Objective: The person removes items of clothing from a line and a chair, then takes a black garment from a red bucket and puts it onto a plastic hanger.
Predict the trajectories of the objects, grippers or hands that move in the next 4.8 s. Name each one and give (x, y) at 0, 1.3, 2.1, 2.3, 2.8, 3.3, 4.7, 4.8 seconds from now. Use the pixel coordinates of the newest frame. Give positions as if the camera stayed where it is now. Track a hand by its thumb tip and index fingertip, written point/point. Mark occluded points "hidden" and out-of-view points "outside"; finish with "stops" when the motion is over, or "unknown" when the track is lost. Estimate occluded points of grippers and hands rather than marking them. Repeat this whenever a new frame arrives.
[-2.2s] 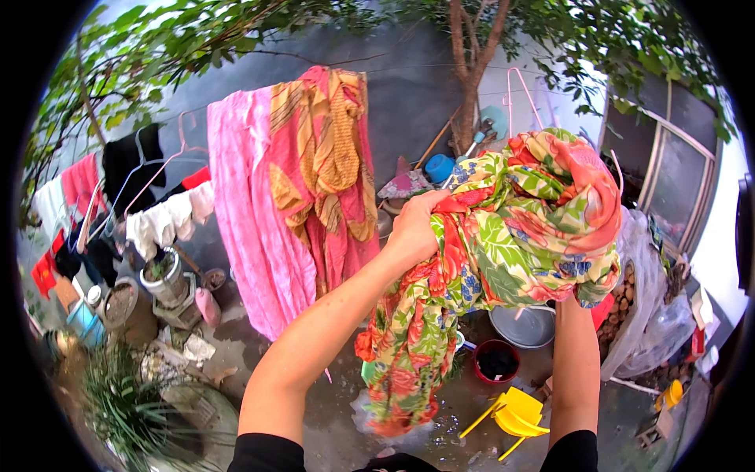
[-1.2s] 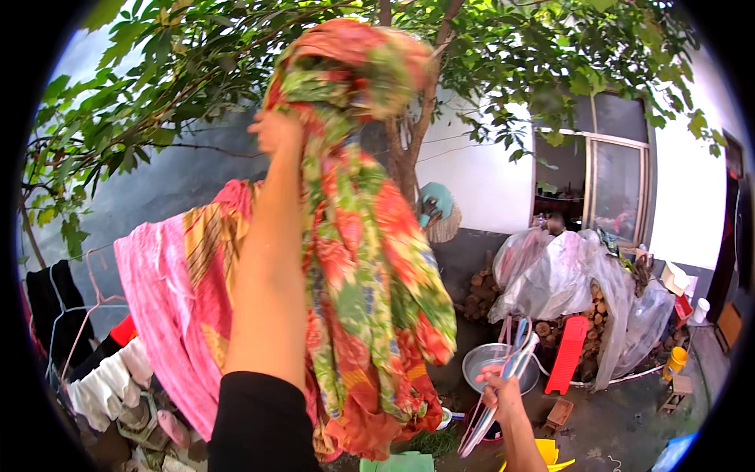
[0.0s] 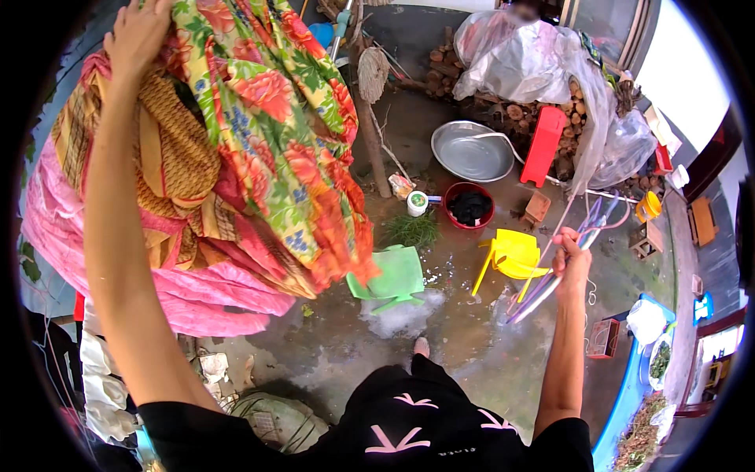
floral cloth: (281, 136) (286, 152) stops
bunch of plastic hangers: (566, 260) (594, 360) (630, 294) (638, 275) (624, 209) (584, 164) (523, 203) (517, 205)
left hand: outside (510, 348)/(501, 350) (557, 319)/(553, 319) (558, 302)/(553, 303) (525, 311)/(528, 316) (546, 289)/(550, 293) (453, 237)/(449, 243) (447, 244)/(439, 253)
right hand: (566, 234)/(564, 227) (594, 350)/(588, 351) (630, 285)/(627, 291) (639, 266)/(638, 274) (623, 202)/(621, 209) (582, 155)/(576, 155) (515, 196)/(513, 199) (508, 201)/(507, 203)

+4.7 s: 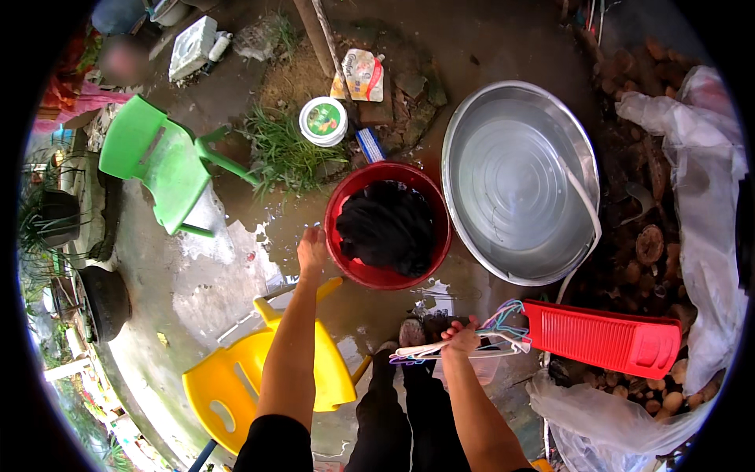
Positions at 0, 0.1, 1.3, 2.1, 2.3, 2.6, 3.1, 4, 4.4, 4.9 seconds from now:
bunch of plastic hangers: (466, 340) (458, 328) (429, 319) (545, 342) (507, 425) outside outside outside (154, 467) (156, 452)
red plastic basin: (387, 227) (377, 227) (380, 254) (263, 384) (176, 470) hidden outside outside outside outside
left hand: (321, 232)/(316, 230) (318, 226)/(305, 220) (320, 253)/(316, 248) (241, 424)/(231, 405) (220, 461)/(209, 444) outside outside outside outside outside
right hand: (475, 319)/(470, 315) (460, 307)/(459, 303) (433, 306)/(431, 307) (549, 323)/(510, 296) (477, 464)/(431, 362) outside outside outside (158, 470)/(160, 471) (160, 454)/(162, 455)

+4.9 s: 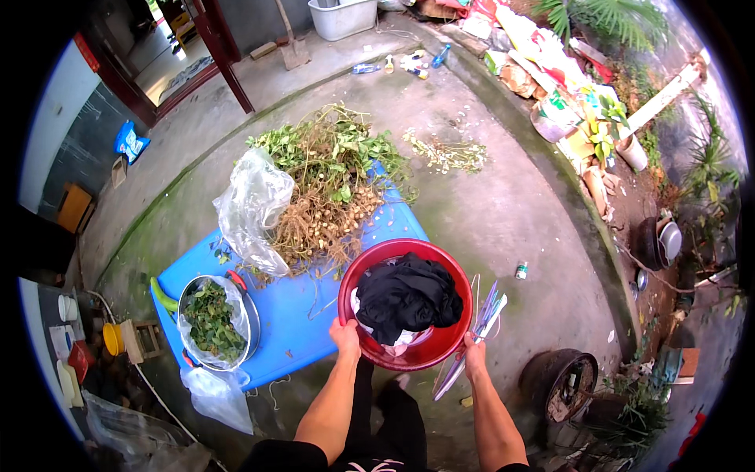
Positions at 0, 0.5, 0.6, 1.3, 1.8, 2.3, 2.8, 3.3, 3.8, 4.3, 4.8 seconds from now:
bunch of plastic hangers: (475, 334) (480, 302) (476, 304) (524, 313) (520, 336) (547, 337) (572, 327) (565, 324) (561, 323) (487, 302) (565, 306)
pink plastic hanger: hidden hidden hidden (500, 301) (494, 327) (517, 328) (548, 313) (535, 317) (546, 319) hidden hidden
red plastic basin: (405, 304) (405, 296) (402, 296) (423, 306) stops
black garment: (406, 296) (406, 296) (406, 296) (406, 296) (400, 278) (409, 282) (401, 267) (399, 280) (397, 262) (593, 162) (369, 244)
left hand: (354, 321)/(351, 316) (361, 325)/(353, 327) (358, 322)/(350, 325) (469, 341)/(471, 335) (400, 305)/(392, 288) (419, 296)/(410, 289) (388, 257)/(383, 220) (395, 280)/(389, 254) (409, 272)/(398, 212) unknown
right hand: (468, 331)/(463, 337) (468, 308)/(463, 313) (466, 309)/(461, 312) (519, 307)/(504, 299) (518, 322)/(512, 319) (552, 324)/(549, 321) (581, 305)/(577, 301) (572, 310)/(566, 306) (567, 306)/(563, 302) (467, 297)/(476, 284) (540, 291)/(550, 293)

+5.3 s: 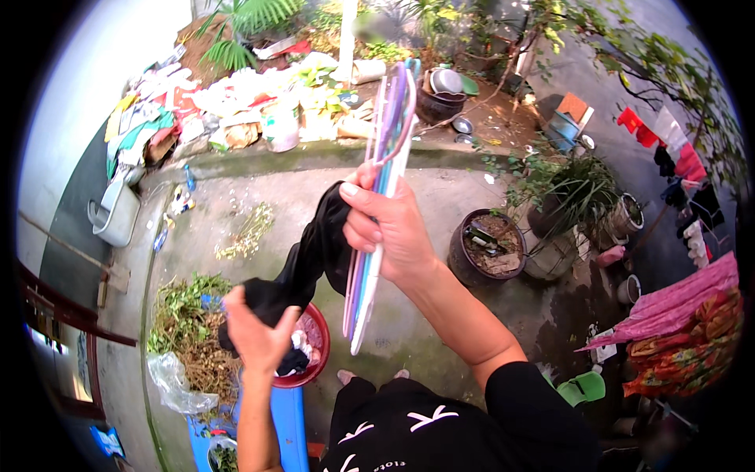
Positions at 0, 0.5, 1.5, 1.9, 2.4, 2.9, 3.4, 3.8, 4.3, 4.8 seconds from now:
bunch of plastic hangers: (381, 195) (570, 252) (645, 354) (628, 364) (622, 369) (622, 356) (635, 369) (632, 384) (633, 382) (634, 365)
pink plastic hanger: hidden hidden hidden hidden hidden (615, 322) (625, 332) (621, 347) (621, 342) (620, 324)
black garment: (304, 265) (495, 273) (577, 307) (588, 314) (586, 301) (575, 273) (580, 271) (580, 285) (589, 281) (589, 288)
left hand: (290, 310)/(246, 286) (437, 297)/(440, 280) (542, 231)/(538, 227) (620, 245)/(618, 246) (634, 257)/(632, 251) (620, 212)/(627, 203) (613, 190)/(622, 191) (627, 224)/(638, 220) (635, 231)/(631, 218) (635, 197)/(634, 206)
right hand: (351, 191)/(369, 186) (561, 237)/(574, 239) (658, 327)/(663, 334) (650, 348)/(652, 338) (634, 356)/(634, 353) (634, 351)/(632, 350) (635, 369)/(636, 367) (626, 399)/(626, 393) (625, 403)/(626, 394) (627, 382)/(625, 378)

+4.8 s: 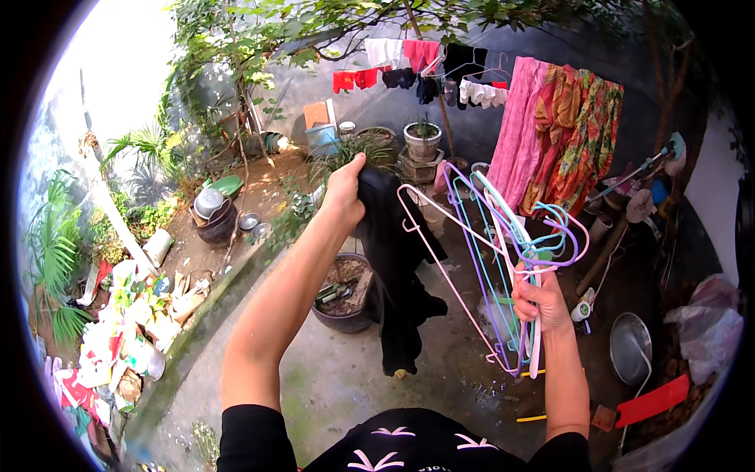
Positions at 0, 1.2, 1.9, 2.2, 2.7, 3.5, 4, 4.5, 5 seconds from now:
bunch of plastic hangers: (514, 262) (535, 246) (506, 260) (515, 313) (461, 334) (500, 289) (499, 294) (521, 293) (525, 300)
pink plastic hanger: (458, 257) (484, 255) (478, 275) (499, 215) (512, 147) (412, 200) (428, 208) (442, 221) (451, 209)
black garment: (396, 269) (401, 296) (417, 297) (414, 280) (418, 246) (386, 303) (403, 298) (413, 309) (420, 318)
left hand: (362, 153)/(370, 160) (400, 193)/(392, 220) (426, 195)/(416, 219) (414, 155)/(409, 182) (393, 86)/(397, 110) (302, 188)/(309, 208) (318, 199)/(327, 217) (330, 216)/(341, 237) (346, 191)/(356, 210)
right hand: (524, 282)/(521, 277) (547, 245)/(540, 241) (506, 275)/(505, 273) (511, 292)/(511, 292) (457, 308)/(460, 308) (489, 256)/(489, 259) (509, 258)/(504, 257) (520, 266)/(519, 267) (527, 275)/(529, 267)

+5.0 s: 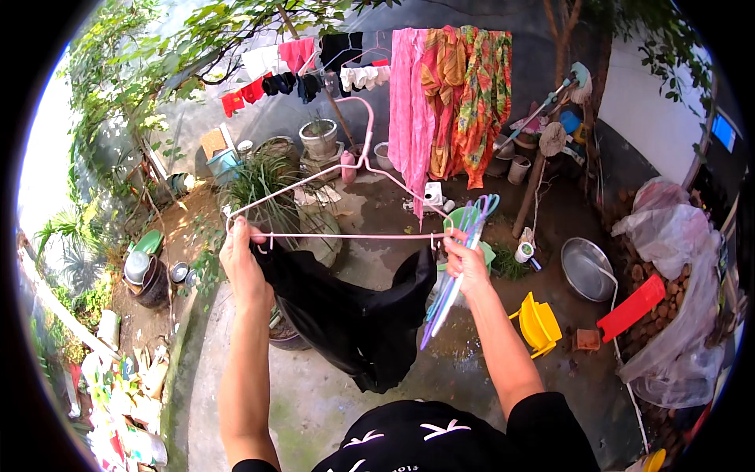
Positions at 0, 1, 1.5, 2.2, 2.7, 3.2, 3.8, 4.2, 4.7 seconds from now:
bunch of plastic hangers: (457, 265) (451, 237) (479, 176) (458, 131) (434, 107) (409, 95) (412, 93) (406, 90) (397, 78)
pink plastic hanger: (348, 203) (392, 239) (430, 180) (436, 125) (416, 104) (396, 92) (399, 90) (394, 87) (384, 75)
black garment: (354, 319) (369, 309) (417, 259) (398, 186) (385, 144) (372, 121) (372, 120) (372, 114) (364, 104)
blue hanger with dark socks: (342, 65) (342, 65) (342, 65) (342, 65) (342, 65) (335, 50) (320, 69) (312, 69) (312, 69)
pink hanger with white socks: (366, 73) (366, 73) (366, 73) (366, 73) (366, 73) (366, 73) (366, 73) (366, 73) (343, 71)
left hand: (239, 220)/(254, 235) (295, 204)/(304, 226) (337, 214)/(345, 218) (322, 148)/(326, 152) (322, 74)/(319, 73) (348, 56)/(351, 52) (310, 57)/(312, 56) (347, 53)/(344, 50) (336, 58)/(341, 54)
right hand: (449, 241)/(449, 232) (466, 262)/(449, 263) (486, 166)/(464, 166) (463, 122)/(455, 123) (434, 103)/(430, 104) (407, 91)/(406, 92) (409, 89)/(409, 90) (404, 86)/(402, 87) (395, 73)/(394, 74)

